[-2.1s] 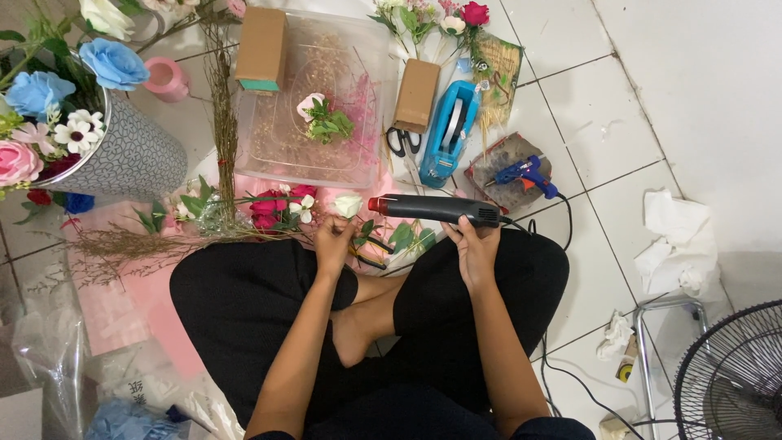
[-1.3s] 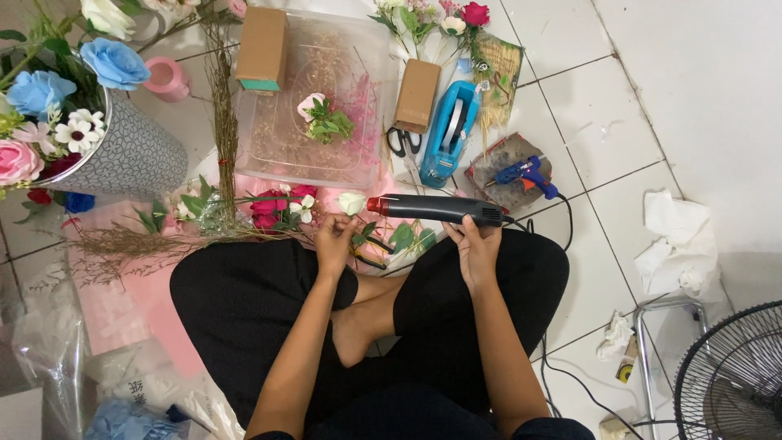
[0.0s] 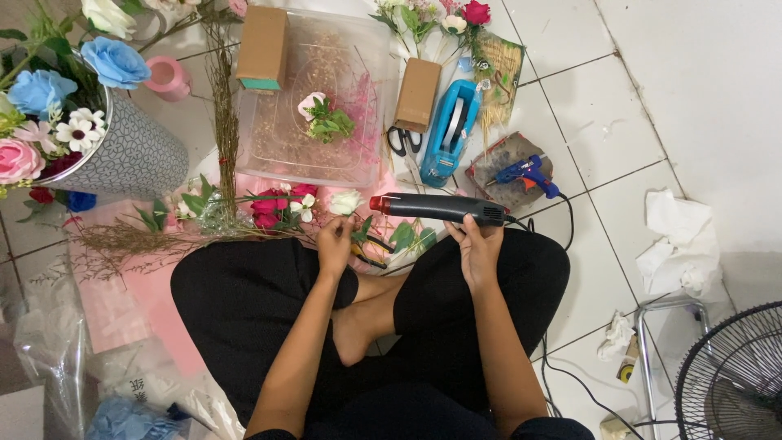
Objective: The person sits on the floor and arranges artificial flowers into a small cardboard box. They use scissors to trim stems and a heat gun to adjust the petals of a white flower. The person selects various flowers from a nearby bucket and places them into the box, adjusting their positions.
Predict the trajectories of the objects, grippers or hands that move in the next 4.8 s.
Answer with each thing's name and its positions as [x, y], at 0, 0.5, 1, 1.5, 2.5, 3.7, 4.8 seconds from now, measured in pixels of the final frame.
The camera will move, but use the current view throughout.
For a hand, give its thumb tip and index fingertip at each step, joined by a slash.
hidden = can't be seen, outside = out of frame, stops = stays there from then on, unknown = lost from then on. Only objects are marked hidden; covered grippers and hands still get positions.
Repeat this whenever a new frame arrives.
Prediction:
left hand: [351, 217]/[355, 225] [351, 217]/[356, 224] [354, 218]/[352, 223] [353, 221]/[356, 224] [353, 218]/[350, 217] [353, 215]/[352, 217] [351, 217]/[345, 210]

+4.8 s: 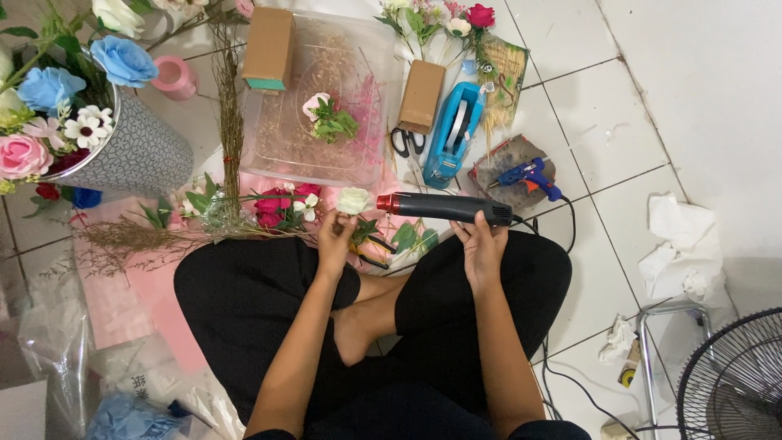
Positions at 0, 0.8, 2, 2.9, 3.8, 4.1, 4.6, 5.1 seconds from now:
left hand: [353, 218]/[347, 210] [350, 220]/[342, 205] [353, 216]/[350, 215] [353, 216]/[351, 215] [355, 216]/[352, 214] [356, 217]/[353, 215] [356, 218]/[353, 220] [355, 221]/[355, 225]

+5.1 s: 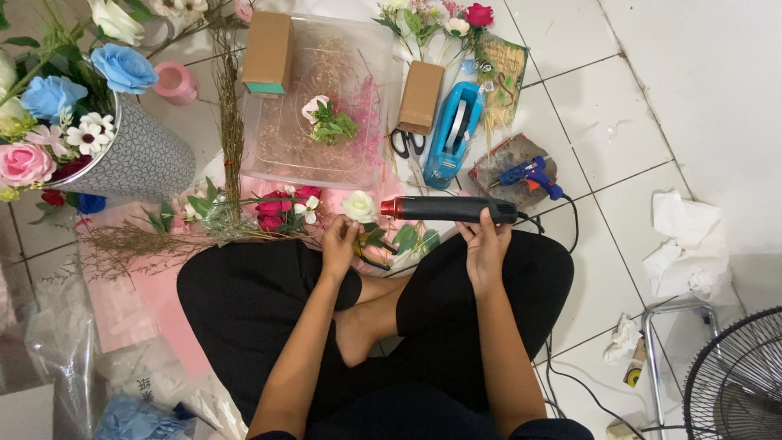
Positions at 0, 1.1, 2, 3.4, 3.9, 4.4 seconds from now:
left hand: [356, 222]/[357, 226] [361, 224]/[348, 208] [349, 218]/[353, 214] [351, 220]/[353, 220] [348, 217]/[354, 227] [350, 221]/[344, 204]

